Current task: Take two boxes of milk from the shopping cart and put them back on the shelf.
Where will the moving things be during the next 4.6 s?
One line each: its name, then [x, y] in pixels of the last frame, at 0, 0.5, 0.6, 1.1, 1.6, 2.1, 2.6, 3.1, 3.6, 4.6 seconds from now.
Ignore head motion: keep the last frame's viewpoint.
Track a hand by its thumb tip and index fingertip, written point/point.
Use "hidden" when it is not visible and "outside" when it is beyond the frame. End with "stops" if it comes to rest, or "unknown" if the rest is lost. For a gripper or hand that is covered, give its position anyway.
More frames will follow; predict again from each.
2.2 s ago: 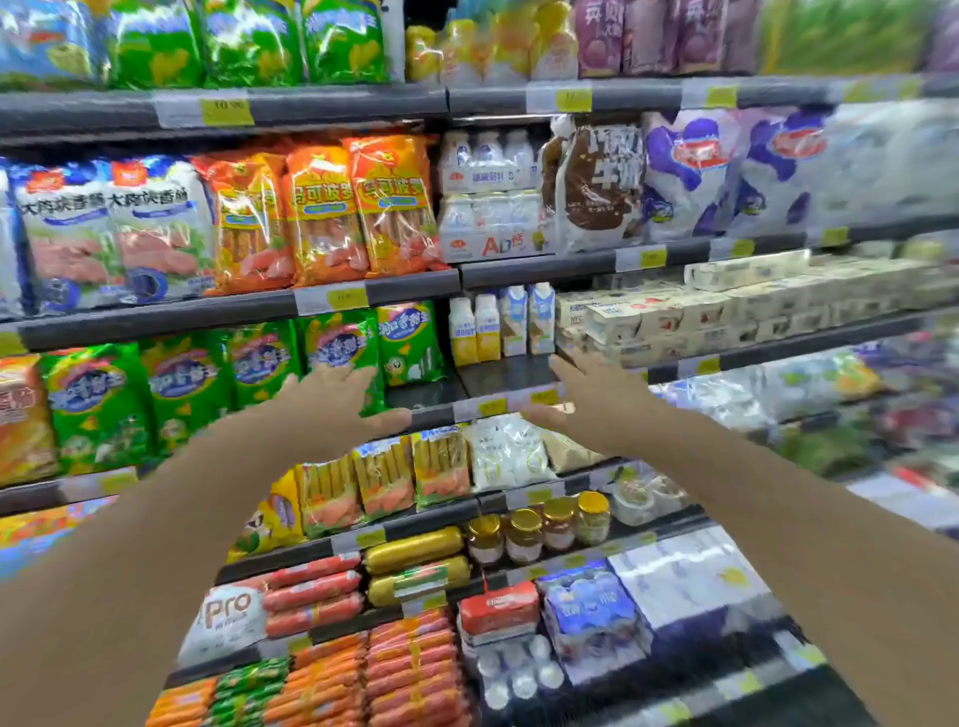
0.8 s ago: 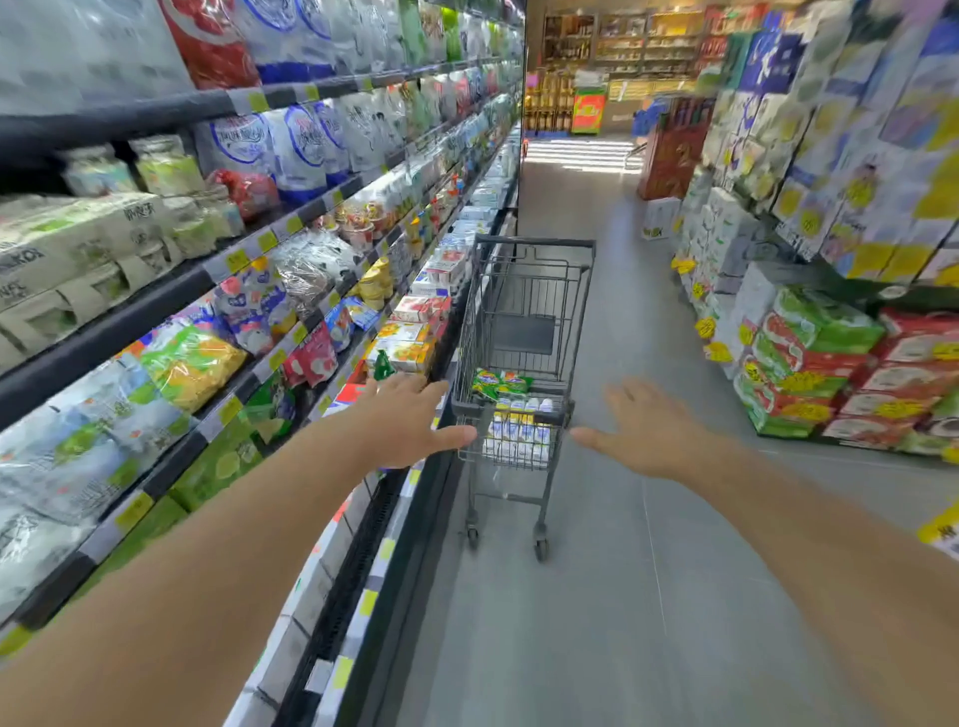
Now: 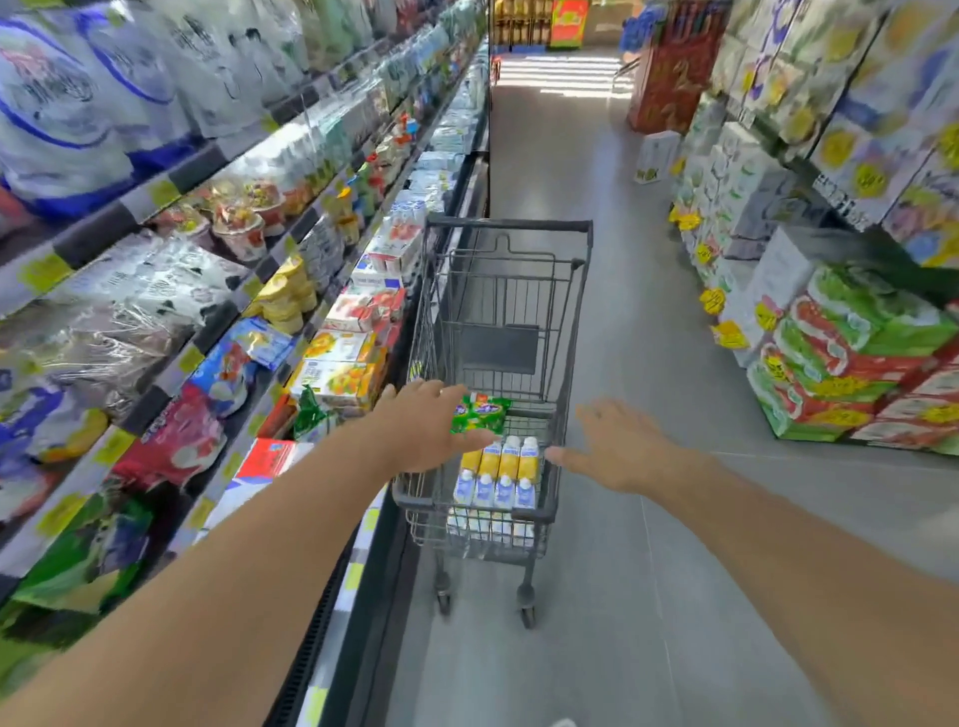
blue and white milk carton: [462, 504] [462, 504] [462, 504] [462, 504] [461, 506] [459, 475] [386, 309] [4, 401] hidden hidden
blue and white milk carton: [524, 510] [524, 510] [524, 510] [524, 510] [522, 513] [513, 480] [459, 307] [179, 324] hidden hidden
left hand: [493, 434]/[465, 383] [471, 411]/[454, 399] [471, 425]/[456, 420] [472, 475]/[458, 472] [471, 496]/[449, 500] [472, 474]/[453, 477] [401, 313]/[390, 315] [52, 400]/[13, 390] unknown
right hand: [547, 447]/[577, 398] [511, 411]/[535, 417] [508, 425]/[527, 437] [517, 486]/[527, 492] [512, 502]/[523, 510] [503, 474]/[522, 470] [440, 307]/[466, 299] [134, 330]/[161, 300] unknown

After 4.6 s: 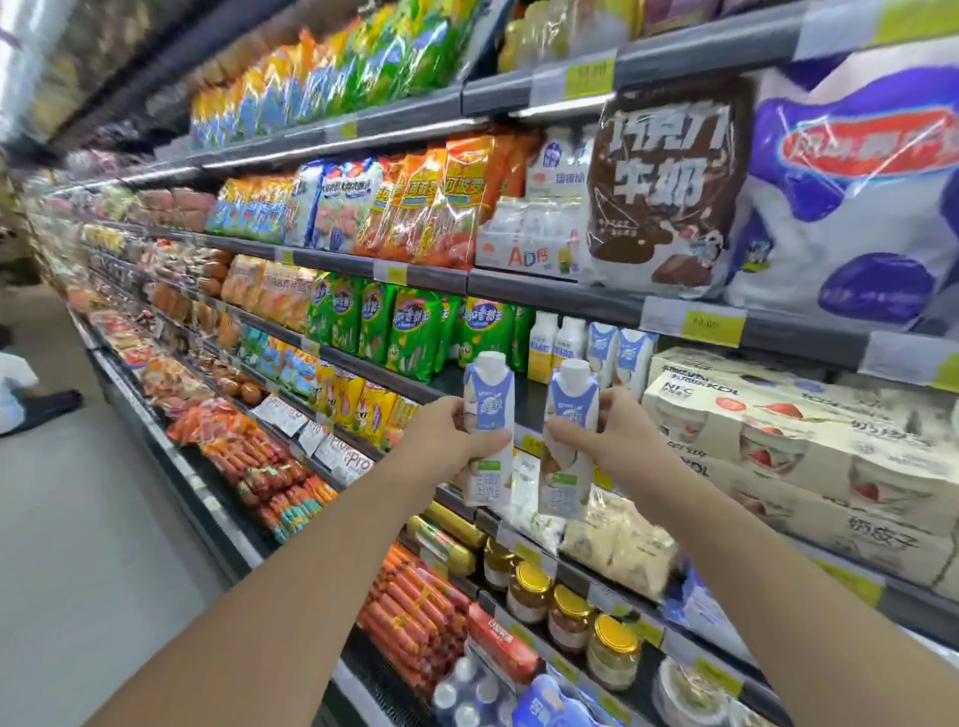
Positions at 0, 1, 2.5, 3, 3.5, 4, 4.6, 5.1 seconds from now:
blue and white milk carton: [489, 432] [582, 371] [586, 358] stops
blue and white milk carton: [568, 441] [612, 380] [621, 363] stops
left hand: [507, 433]/[494, 421] [589, 381]/[582, 359] [692, 509]/[690, 485] unknown
right hand: [543, 422]/[573, 410] [600, 367]/[624, 360] [716, 528]/[813, 522] unknown

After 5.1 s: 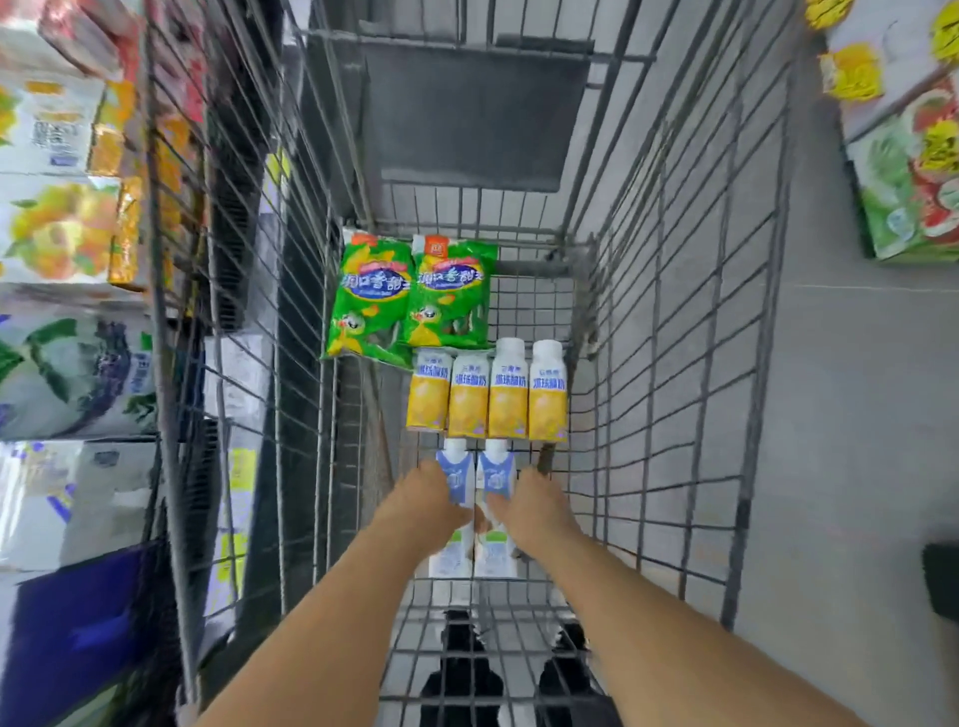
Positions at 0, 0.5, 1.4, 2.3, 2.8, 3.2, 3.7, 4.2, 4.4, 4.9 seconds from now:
left hand: [469, 514]/[438, 481] [467, 525]/[434, 514] unknown
right hand: [489, 491]/[513, 492] [464, 514]/[488, 504] unknown

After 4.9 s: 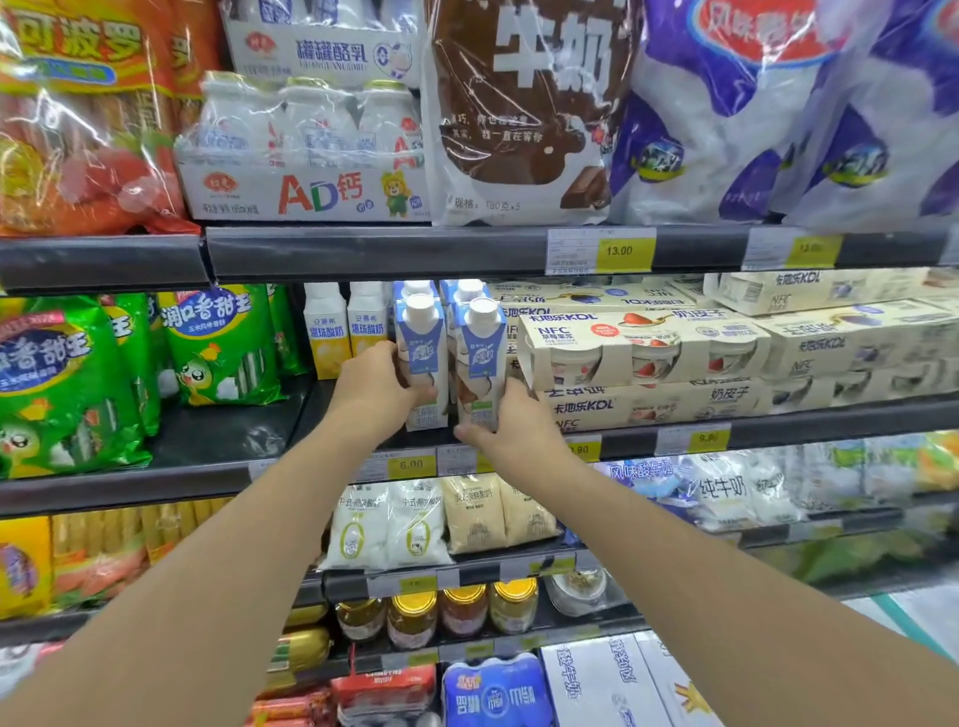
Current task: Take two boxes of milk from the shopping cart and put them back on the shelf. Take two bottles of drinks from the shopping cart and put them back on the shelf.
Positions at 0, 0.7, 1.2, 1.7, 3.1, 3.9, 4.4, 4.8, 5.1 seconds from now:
left hand: [436, 391]/[415, 368] outside outside outside outside outside outside outside outside
right hand: [458, 422]/[490, 400] outside outside outside outside outside outside outside outside

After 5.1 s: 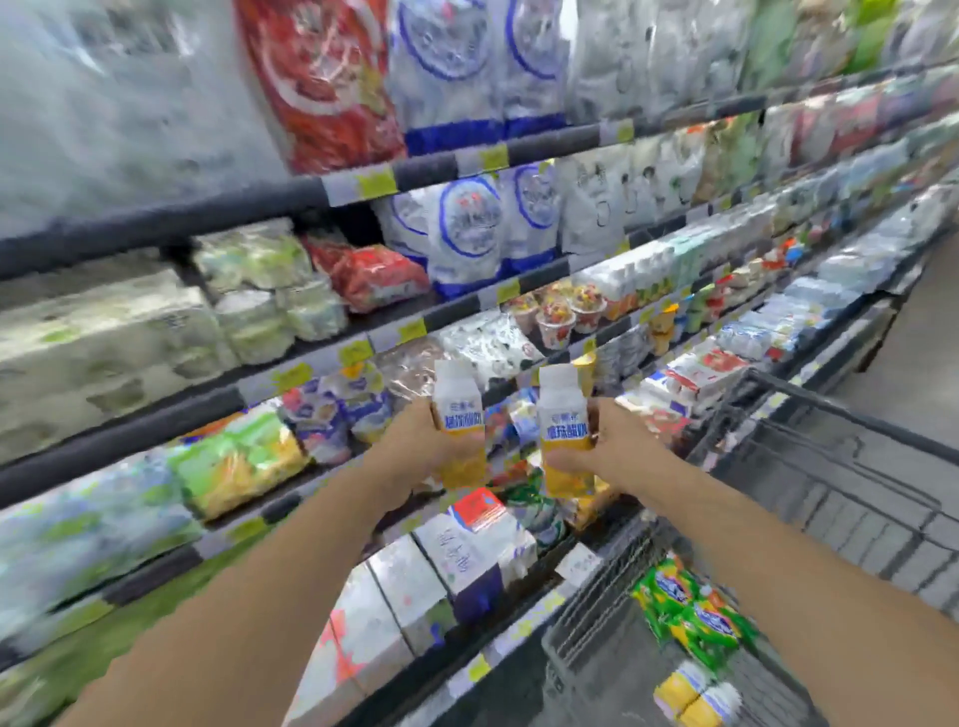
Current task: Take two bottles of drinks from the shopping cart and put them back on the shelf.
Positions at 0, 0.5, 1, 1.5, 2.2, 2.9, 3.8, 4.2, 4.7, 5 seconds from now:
yellow and white yogurt drink bottle: [460, 424] outside hidden hidden hidden outside outside outside outside hidden
yellow and white yogurt drink bottle: [565, 432] outside outside hidden outside outside outside outside outside outside
left hand: [483, 445]/[473, 430] outside unknown
right hand: [544, 456]/[563, 422] outside unknown

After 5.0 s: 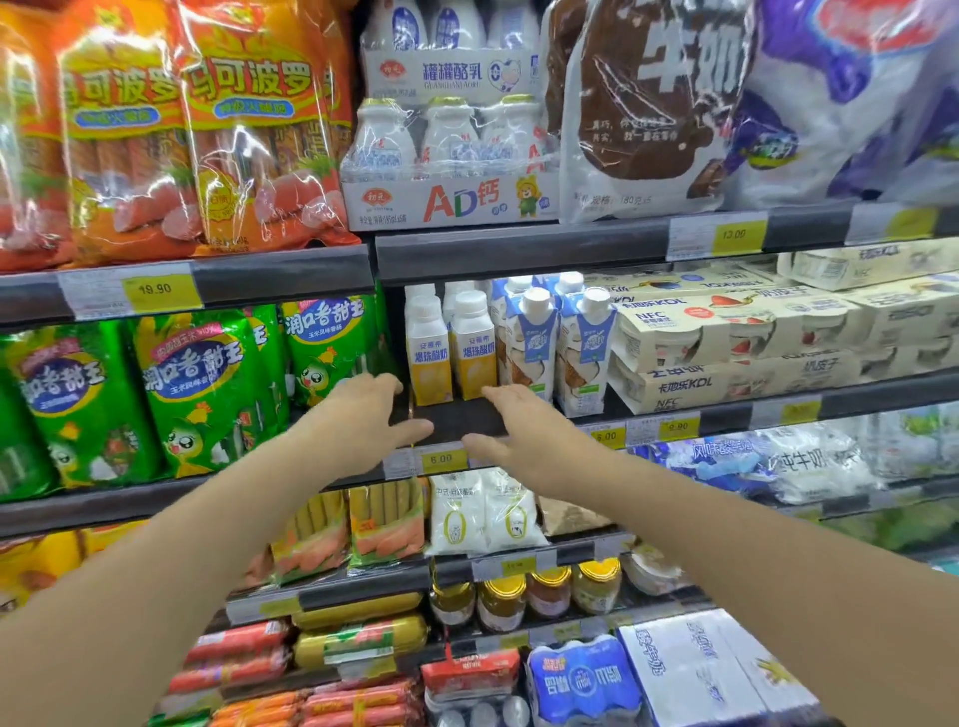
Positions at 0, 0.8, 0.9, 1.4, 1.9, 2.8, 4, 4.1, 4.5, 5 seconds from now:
left hand: [432, 422]/[397, 383] outside outside outside outside outside outside outside outside outside
right hand: [461, 434]/[485, 383] outside outside outside outside outside outside outside outside outside

